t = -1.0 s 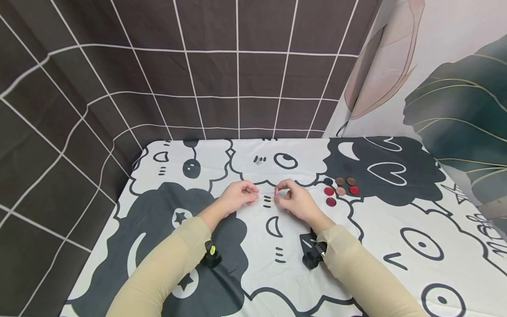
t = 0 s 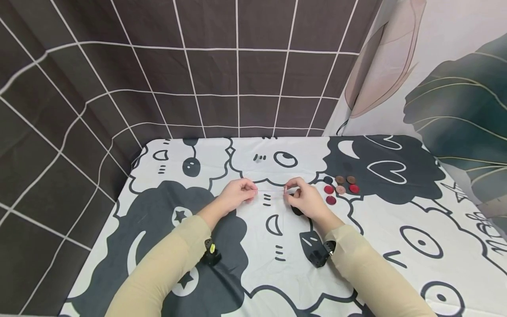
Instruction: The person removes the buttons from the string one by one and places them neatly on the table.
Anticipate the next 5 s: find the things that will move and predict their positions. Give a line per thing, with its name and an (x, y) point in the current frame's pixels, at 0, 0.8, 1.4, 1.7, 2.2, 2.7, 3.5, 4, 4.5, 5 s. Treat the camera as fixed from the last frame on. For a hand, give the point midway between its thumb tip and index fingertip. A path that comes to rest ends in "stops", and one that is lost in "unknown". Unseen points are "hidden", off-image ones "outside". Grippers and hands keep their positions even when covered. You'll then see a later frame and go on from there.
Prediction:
pale pink button: (285, 190) (293, 190) (299, 190) (302, 190) (307, 190) (312, 190) (321, 189) (329, 190) (334, 192) (337, 194)
thin white string: (273, 191) (276, 191) (279, 191) (281, 191) (282, 191) (284, 191) (285, 196) stops
right hand: (289, 192) (297, 191) (303, 192) (307, 192) (312, 191) (316, 191) (326, 190) (334, 190) (340, 191) (344, 193)

